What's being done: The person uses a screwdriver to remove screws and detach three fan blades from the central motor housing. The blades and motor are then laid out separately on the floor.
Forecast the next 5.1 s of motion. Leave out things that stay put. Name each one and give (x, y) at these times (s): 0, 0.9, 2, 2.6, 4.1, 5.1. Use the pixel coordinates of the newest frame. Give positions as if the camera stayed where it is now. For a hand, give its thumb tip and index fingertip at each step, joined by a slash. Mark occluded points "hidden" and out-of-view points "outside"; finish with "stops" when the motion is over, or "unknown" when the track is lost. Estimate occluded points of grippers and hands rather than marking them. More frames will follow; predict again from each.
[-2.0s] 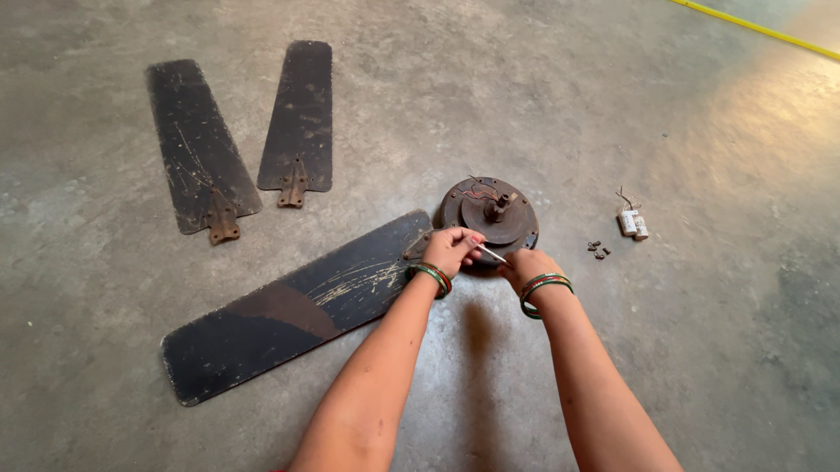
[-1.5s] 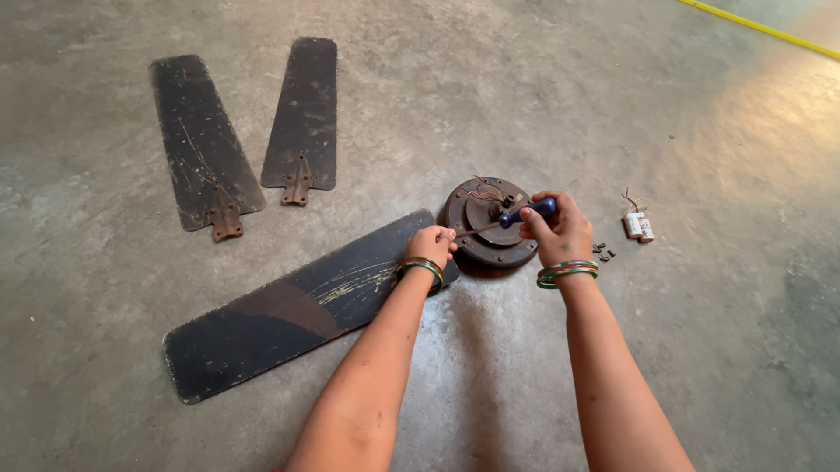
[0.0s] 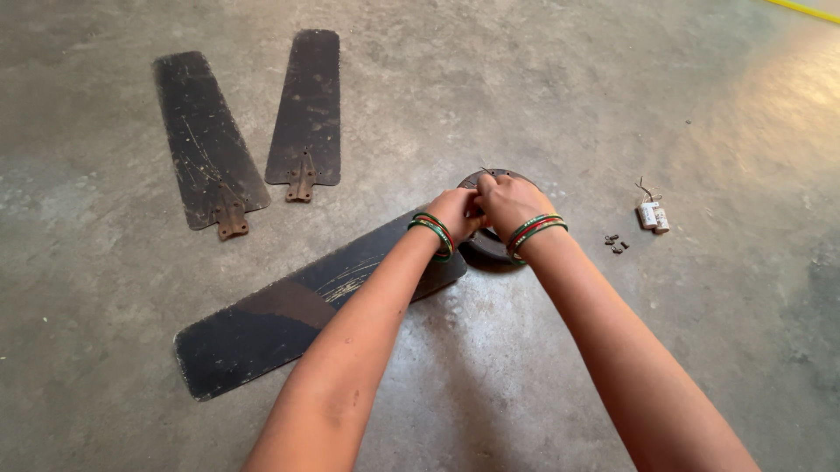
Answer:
blue-handled screwdriver: (476, 207) (491, 208) (493, 211) (490, 209) stops
left hand: (485, 222)/(484, 213) (492, 221)/(498, 214) (487, 227)/(499, 212) (493, 225)/(497, 213) (500, 222)/(488, 204) (497, 226)/(499, 202)
right hand: (485, 209)/(492, 195) (484, 198)/(518, 202) (501, 212)/(503, 199) (495, 207)/(501, 201) (502, 195)/(518, 190) (505, 201)/(496, 190)

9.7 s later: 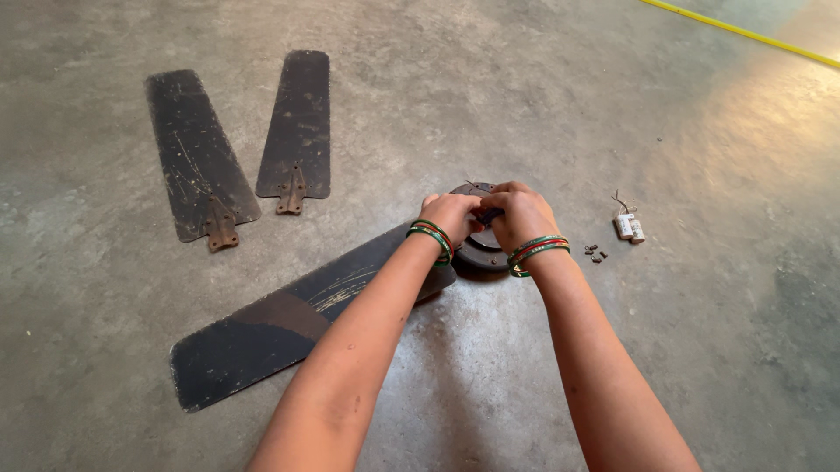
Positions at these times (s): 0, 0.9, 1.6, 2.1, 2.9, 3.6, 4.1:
blue-handled screwdriver: (484, 215) (482, 210) (481, 216) (478, 211) (470, 229) (498, 313) (500, 308)
scratched black fan blade with brown patch: (304, 316) (304, 316) (304, 316) (304, 316) (304, 316) (307, 306) (303, 299)
left hand: (478, 227)/(485, 214) (480, 226)/(484, 212) (483, 232)/(483, 218) (486, 232)/(476, 217) (474, 238)/(474, 223) (472, 288)/(475, 281) (456, 279)/(451, 237)
right hand: (502, 216)/(483, 202) (493, 212)/(484, 195) (500, 213)/(480, 201) (486, 207)/(486, 191) (508, 207)/(503, 203) (521, 321)/(511, 311) (481, 252)/(481, 247)

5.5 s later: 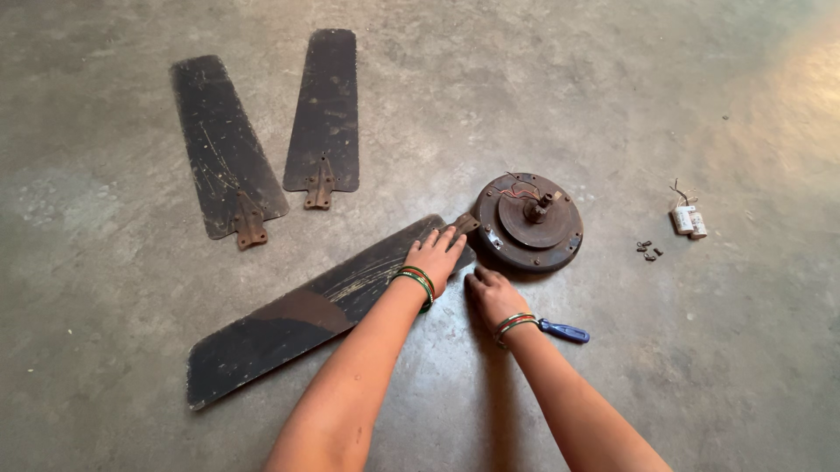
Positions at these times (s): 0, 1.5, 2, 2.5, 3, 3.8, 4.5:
scratched black fan blade with brown patch: (324, 311) (460, 195) (540, 171) (541, 165) (463, 167) (393, 169) (383, 152)
left hand: (437, 274)/(462, 235) (556, 212)/(589, 177) (591, 287)/(627, 281) (577, 289)/(615, 285) (470, 231)/(509, 216) (370, 242)/(367, 238) (398, 222)/(379, 185)
right hand: (479, 291)/(471, 274) (600, 282)/(600, 280) (629, 280)/(633, 273) (629, 259)/(621, 258) (550, 226)/(531, 221) (422, 222)/(421, 218) (458, 238)/(464, 215)

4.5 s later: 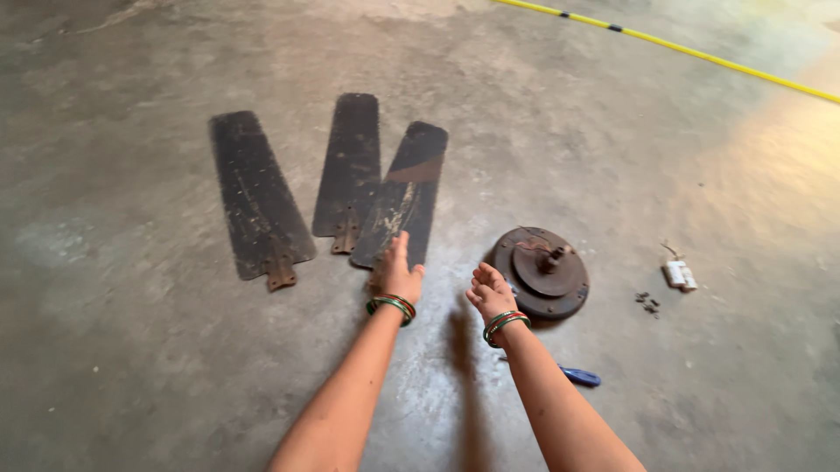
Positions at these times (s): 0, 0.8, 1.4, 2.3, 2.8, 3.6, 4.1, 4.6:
round fan motor housing: (541, 273) (544, 276) (544, 278) (692, 235) (684, 228) (739, 237) (701, 254) (645, 274)
left hand: (419, 269)/(404, 234) (521, 292)/(490, 272) (498, 293)/(488, 292) (622, 227)/(594, 237) (613, 218)/(578, 228) (610, 234)/(602, 188) (569, 223)/(588, 199) (578, 231)/(533, 218)
right hand: (477, 286)/(480, 265) (566, 276)/(569, 276) (552, 298)/(546, 303) (689, 244)/(676, 248) (673, 235)/(658, 237) (761, 263)/(649, 221) (714, 256)/(660, 230) (670, 281)/(638, 253)

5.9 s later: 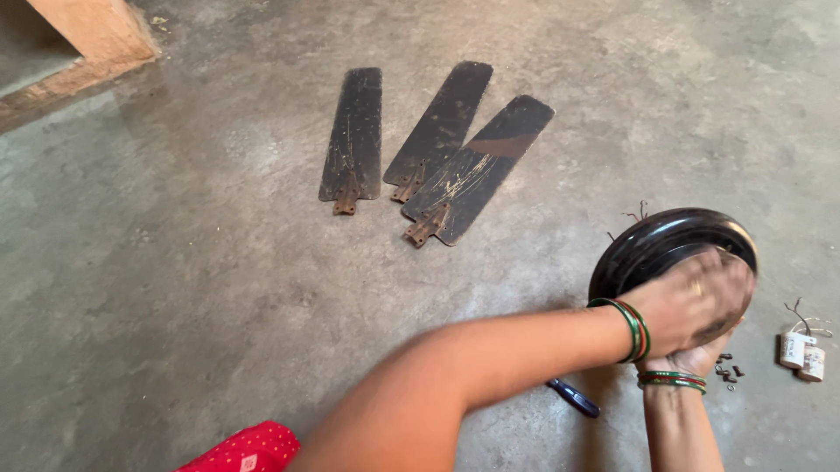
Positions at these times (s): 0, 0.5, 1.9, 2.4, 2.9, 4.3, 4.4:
round fan motor housing: (671, 275) (712, 281) (618, 317) (629, 302) (635, 300) (619, 309) (619, 309)
left hand: (694, 339)/(741, 300) (683, 212)/(657, 231) (588, 230)/(585, 260) (629, 238)/(607, 242) (644, 232)/(616, 225) (608, 297)/(669, 247) (605, 297)/(666, 247)
right hand: (743, 308)/(711, 266) (799, 334)/(751, 269) (707, 328)/(685, 316) (697, 312)/(704, 303) (718, 310)/(705, 298) (665, 323)/(729, 288) (652, 313)/(718, 279)

